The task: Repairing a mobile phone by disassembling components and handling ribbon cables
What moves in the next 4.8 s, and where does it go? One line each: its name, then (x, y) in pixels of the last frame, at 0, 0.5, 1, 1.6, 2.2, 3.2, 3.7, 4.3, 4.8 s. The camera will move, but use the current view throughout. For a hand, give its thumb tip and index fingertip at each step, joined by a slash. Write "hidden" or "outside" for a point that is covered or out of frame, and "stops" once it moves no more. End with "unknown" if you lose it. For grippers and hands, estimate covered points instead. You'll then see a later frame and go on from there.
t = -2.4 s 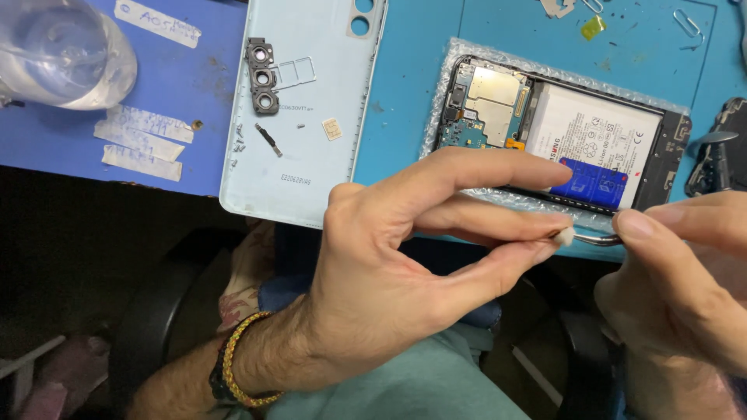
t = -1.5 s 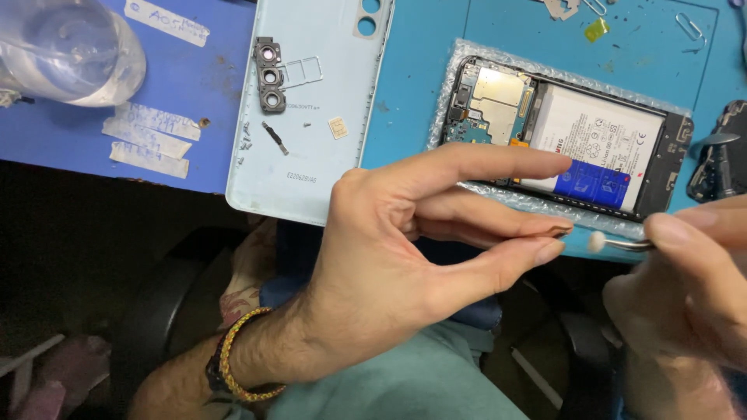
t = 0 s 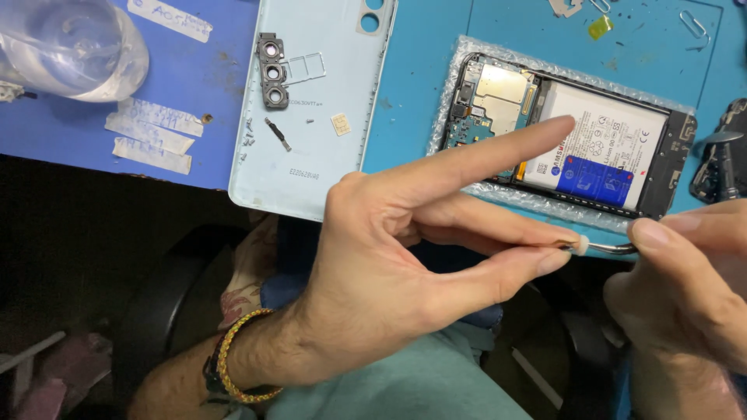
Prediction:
black curved tweezers: (626, 249) (616, 257) (628, 257) (628, 256) (631, 262) outside (722, 60) (713, 62) (713, 62)
small cotton ball: (580, 245) (573, 255) (585, 252) (582, 252) (590, 256) (736, 73) (654, 56) stops
orange ribbon cable: (564, 244) (575, 244) (569, 241) (569, 245) (577, 248) (538, 231) hidden hidden (567, 219)
light blue phone back cover: (310, 103) (310, 103) (310, 103) (310, 103) (310, 103) (310, 103) (310, 103) (310, 103) (297, 89)
left hand: (558, 257)/(564, 128) (567, 259)/(587, 138) (563, 256)/(573, 133) (565, 254)/(576, 135) (574, 259)/(587, 145) (558, 246)/(572, 184) (557, 247)/(572, 227) (453, 353)/(508, 301) (276, 231)/(283, 200)
right hand: (650, 237)/(644, 239) (629, 277)/(644, 238) (637, 270)/(661, 240) (660, 237)/(649, 239) (656, 249)/(666, 239) outside outside (532, 269)/(546, 226) (586, 210)/(593, 194)

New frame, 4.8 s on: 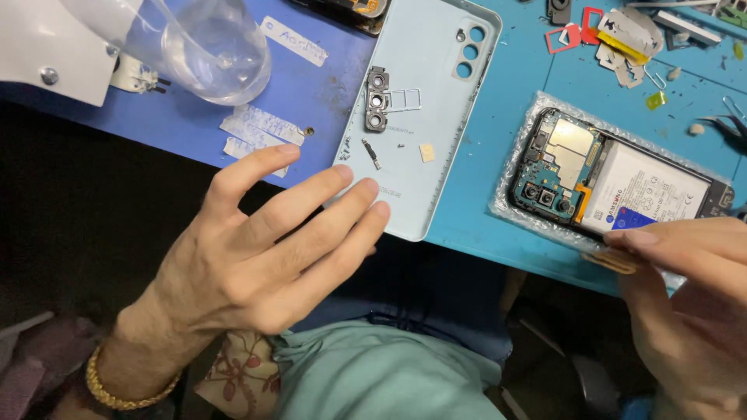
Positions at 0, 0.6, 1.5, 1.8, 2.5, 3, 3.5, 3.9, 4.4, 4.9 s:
orange ribbon cable: (612, 260) (600, 254) (459, 318) (471, 300) hidden hidden outside outside outside (726, 310)
light blue phone back cover: (414, 117) (434, 142) (465, 168) (467, 162) (411, 178) (490, 179) (656, 198) (668, 206) stops
thin black metal bracket: (371, 154) (404, 193) (454, 224) (457, 221) (447, 231) (525, 212) (668, 224) (672, 230) (664, 235) (664, 235)
bunch of tiny screws: (345, 149) (382, 202) (432, 231) (436, 231) (433, 238) (512, 214) (655, 226) (660, 232) stops
left hand: (376, 235)/(381, 209) (408, 302)/(419, 276) (412, 153)/(419, 143) (387, 102)/(371, 142) (345, 177)/(323, 191) (390, 233)/(402, 215) (613, 239)/(584, 226) (632, 256)/(622, 223) (722, 281)/(719, 262) (685, 279)/(667, 292)
right hand: (630, 254)/(638, 241) (620, 244)/(625, 240) (487, 311)/(490, 326) (514, 311)/(509, 310) (601, 222)/(622, 215) (701, 232)/(698, 207) outside (741, 244)/(740, 248) (683, 335)/(677, 317) (688, 360)/(664, 314)

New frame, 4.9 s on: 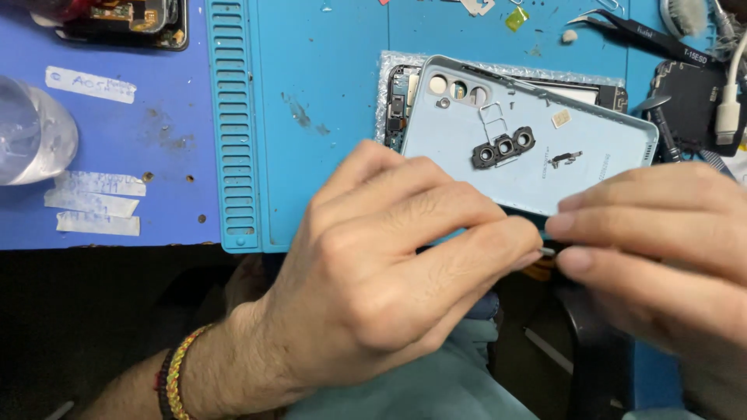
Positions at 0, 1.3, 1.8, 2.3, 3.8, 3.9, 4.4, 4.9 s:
orange ribbon cable: (539, 266) hidden hidden (530, 98) stops
light blue phone back cover: (528, 142) (519, 146) (513, 140) (514, 140) (542, 158) stops
thin black metal bracket: (566, 157) (566, 157) (566, 157) (566, 157) hidden hidden hidden (595, 125)
left hand: (520, 229)/(521, 243) (464, 241)/(462, 57) (467, 222)/(448, 64) (465, 220)/(470, 55) (513, 103)/(506, 73) (540, 102)/(487, 107) (603, 82)/(577, 101) (599, 103)/(594, 100)

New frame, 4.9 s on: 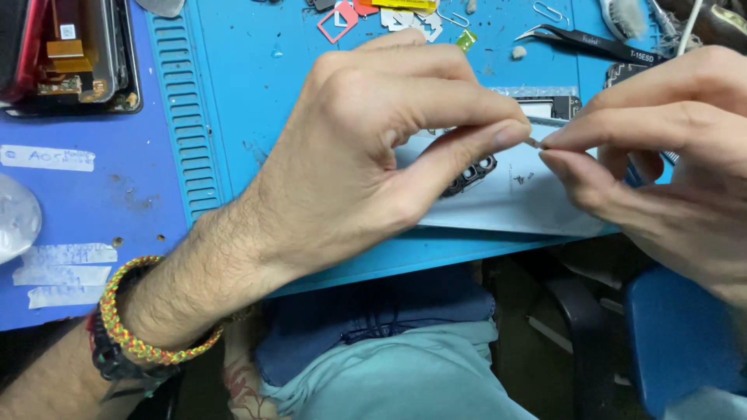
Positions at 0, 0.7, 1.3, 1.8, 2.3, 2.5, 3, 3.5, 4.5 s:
light blue phone back cover: (496, 181) (496, 181) (487, 158) stops
thin black metal bracket: (535, 144) (512, 112) (492, 100) (496, 102) (493, 99) (493, 99) (489, 99) (500, 98) (478, 95)
left hand: (524, 133)/(521, 129) (450, 272)/(462, 65) (442, 236)/(428, 100) (446, 225)/(427, 118) (447, 226)/(438, 116) (450, 226)/(439, 110) (449, 227)/(432, 106) (446, 219)/(439, 105) (447, 225)/(434, 106)
right hand: (536, 148)/(536, 107) (532, 122)/(537, 98) (518, 114)/(514, 96) (516, 116)/(516, 97) (511, 112)/(515, 91) (518, 118)/(516, 91) (528, 132)/(510, 97) (581, 93)/(515, 81) (499, 77)/(497, 74)

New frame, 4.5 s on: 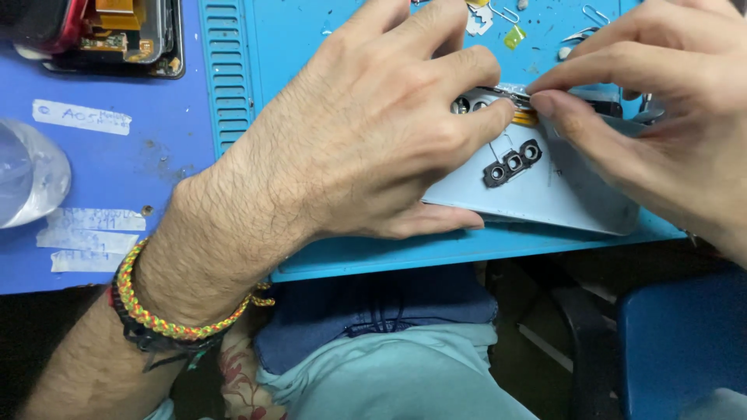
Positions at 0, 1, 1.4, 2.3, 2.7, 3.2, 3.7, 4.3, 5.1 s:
left hand: (478, 227)/(482, 106) (478, 229)/(467, 113) (469, 234)/(474, 111) (469, 218)/(478, 104) (471, 221)/(476, 112) stops
right hand: (543, 83)/(542, 80) (536, 85)/(532, 87) (521, 82)/(535, 91) (533, 87)/(535, 95) (554, 87)/(540, 82) (539, 77)/(546, 87) (529, 80)/(534, 86) (539, 85)/(549, 98) (538, 85)/(544, 96)

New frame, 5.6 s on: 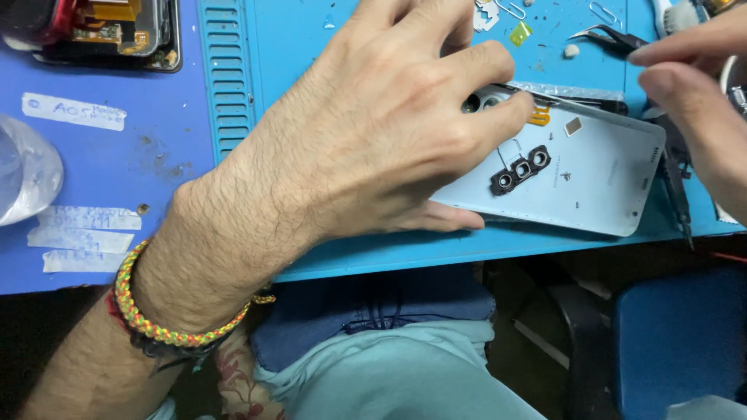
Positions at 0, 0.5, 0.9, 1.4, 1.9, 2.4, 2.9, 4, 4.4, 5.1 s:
light blue phone back cover: (539, 161) (558, 168) (558, 168) (558, 168) (561, 158) (540, 165) stops
wooden-handled screwdriver: hidden (746, 47) (746, 53) (705, 142) (665, 126) (655, 160) (671, 193) (686, 162) (561, 40) (597, 11)
bunch of tiny screws: (565, 176) (565, 176) (565, 176) (565, 176) (565, 176) (565, 176) (574, 186) (577, 167) (413, 111) hidden
left hand: (472, 229)/(484, 110) (520, 274)/(548, 91) (532, 16)/outside (516, 217)/(499, 80) (521, 206)/(504, 121) (533, 224)/(516, 133) (517, 203)/(504, 154) (474, 119)/(491, 107) (389, 117)/(367, 66) (371, 63)/(355, 102)
right hand: (656, 76)/(646, 52) outside (737, 69)/(715, 87) (729, 162)/(736, 103) (675, 138)/(681, 93) (664, 181)/(671, 125) (703, 210)/(700, 162) (724, 186)/(728, 118) (556, 48)/outside (632, 30)/(627, 20)

